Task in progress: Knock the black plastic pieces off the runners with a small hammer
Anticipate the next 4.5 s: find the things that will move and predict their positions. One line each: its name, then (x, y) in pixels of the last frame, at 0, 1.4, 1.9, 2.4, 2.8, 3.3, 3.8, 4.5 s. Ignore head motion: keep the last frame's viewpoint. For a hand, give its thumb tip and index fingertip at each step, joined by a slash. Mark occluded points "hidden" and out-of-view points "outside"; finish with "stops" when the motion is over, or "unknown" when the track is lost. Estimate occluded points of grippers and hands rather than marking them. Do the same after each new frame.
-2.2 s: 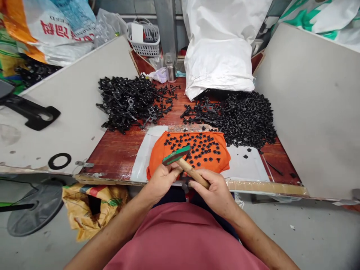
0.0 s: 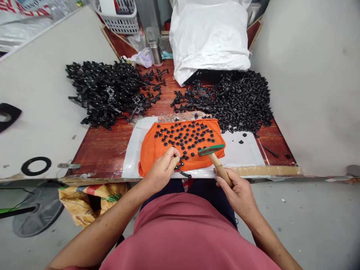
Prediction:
small green-headed hammer with wooden handle: (217, 164) (205, 161) (211, 162) (204, 165) (206, 163) (210, 165) (208, 167) (202, 164)
right hand: (218, 177)/(215, 175) (215, 176)/(208, 159) (219, 177)/(218, 159) (217, 181)/(212, 162) (217, 178)/(211, 161) (221, 181)/(216, 164) (219, 182)/(213, 165) (218, 180)/(212, 160)

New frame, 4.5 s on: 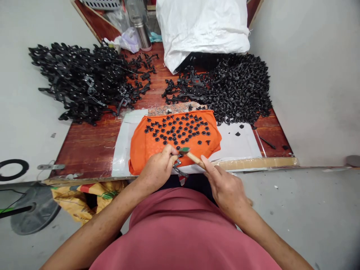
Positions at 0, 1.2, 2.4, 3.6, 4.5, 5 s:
small green-headed hammer with wooden handle: (196, 160) (203, 148) (168, 145) (196, 149) (172, 137) (171, 141)
black plastic runner: (177, 167) (162, 160) (127, 176) (155, 148) (156, 147) (144, 146)
left hand: (176, 156)/(176, 158) (169, 153)/(167, 157) (128, 166)/(135, 165) (152, 139)/(152, 142) (152, 140)/(152, 139) (142, 153)/(153, 153)
right hand: (213, 175)/(207, 156) (204, 165)/(200, 165) (176, 153)/(171, 149) (201, 161)/(198, 153) (184, 153)/(176, 138) (184, 151)/(175, 138)

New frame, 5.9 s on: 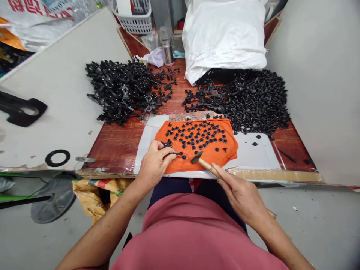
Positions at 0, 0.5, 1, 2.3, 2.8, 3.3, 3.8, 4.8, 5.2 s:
small green-headed hammer with wooden handle: (208, 166) (208, 168) (208, 166) (206, 161) (201, 155) (204, 154) (190, 148) (208, 164) (209, 165)
black plastic runner: (169, 149) (172, 151) (171, 151) (171, 152) (170, 152) (172, 155) (163, 154) (176, 158) (176, 158)
left hand: (173, 155)/(175, 154) (176, 156)/(177, 155) (176, 156)/(177, 155) (177, 157)/(177, 158) (178, 159)/(175, 158) (173, 156)/(172, 160) (164, 157)/(164, 158) (179, 159)/(182, 156) (179, 159)/(180, 158)
right hand: (222, 179)/(213, 164) (221, 182)/(213, 166) (221, 181)/(213, 165) (221, 177)/(212, 159) (210, 169)/(204, 154) (215, 170)/(207, 157) (200, 162)/(199, 161) (217, 178)/(212, 169) (218, 180)/(212, 167)

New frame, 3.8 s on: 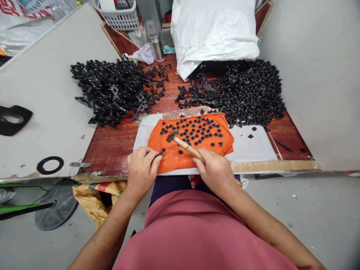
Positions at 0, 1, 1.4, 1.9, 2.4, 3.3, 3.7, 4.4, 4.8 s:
small green-headed hammer with wooden handle: (186, 146) (205, 160) (206, 161) (206, 160) (202, 155) (194, 153) (197, 151) (180, 135) (175, 137)
black plastic runner: (159, 154) (172, 156) (171, 157) (171, 157) (174, 156) (175, 157) (175, 155) (176, 165) (166, 169)
left hand: (159, 156)/(159, 157) (175, 157)/(178, 154) (174, 157)/(176, 155) (175, 157)/(176, 156) (174, 157)/(176, 157) (175, 158)/(175, 158) (174, 157)/(173, 159) (174, 163)/(180, 166) (151, 158)/(158, 151)
right hand: (196, 159)/(195, 157) (214, 173)/(209, 164) (215, 175)/(209, 163) (215, 175)/(210, 163) (215, 170)/(208, 155) (209, 168)/(202, 150) (211, 166)/(204, 148) (179, 159)/(180, 158) (179, 162)/(182, 161)

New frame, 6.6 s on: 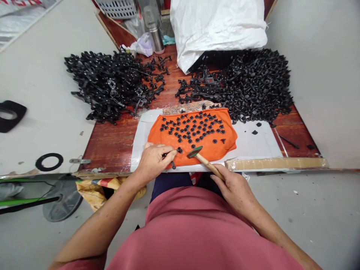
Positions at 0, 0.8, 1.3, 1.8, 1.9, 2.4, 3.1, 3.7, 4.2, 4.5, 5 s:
small green-headed hammer with wooden handle: (205, 161) (205, 162) (202, 144) (195, 140) (192, 145) (200, 139) (203, 160) (200, 152) (203, 152) (203, 156) (195, 154)
black plastic runner: (170, 158) (170, 148) (172, 148) (173, 148) (172, 150) (171, 147) (175, 151) stops
left hand: (175, 152)/(169, 162) (175, 141)/(168, 151) (175, 142)/(171, 151) (176, 142)/(173, 150) (176, 143)/(173, 149) (167, 148)/(173, 144) (174, 149)/(173, 155) (175, 151)/(176, 154) (173, 150)/(174, 154) (175, 150)/(175, 155) (175, 151)/(175, 154)
right hand: (214, 176)/(208, 167) (214, 176)/(208, 169) (217, 159)/(208, 143) (209, 156)/(201, 140) (208, 157)/(199, 141) (215, 154)/(206, 137) (216, 173)/(207, 157) (215, 167)/(207, 147) (216, 168)/(209, 150) (215, 169)/(208, 154) (213, 167)/(203, 149)

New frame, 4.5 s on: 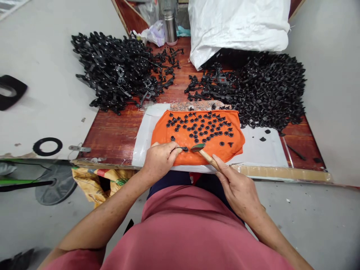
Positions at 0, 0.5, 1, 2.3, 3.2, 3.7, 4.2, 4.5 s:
small green-headed hammer with wooden handle: (208, 157) (201, 155) (214, 151) (208, 152) (204, 157) stops
right hand: (219, 173)/(213, 156) (218, 170)/(210, 151) (220, 169)/(214, 148) (222, 168)/(213, 152) (217, 170)/(208, 155) stops

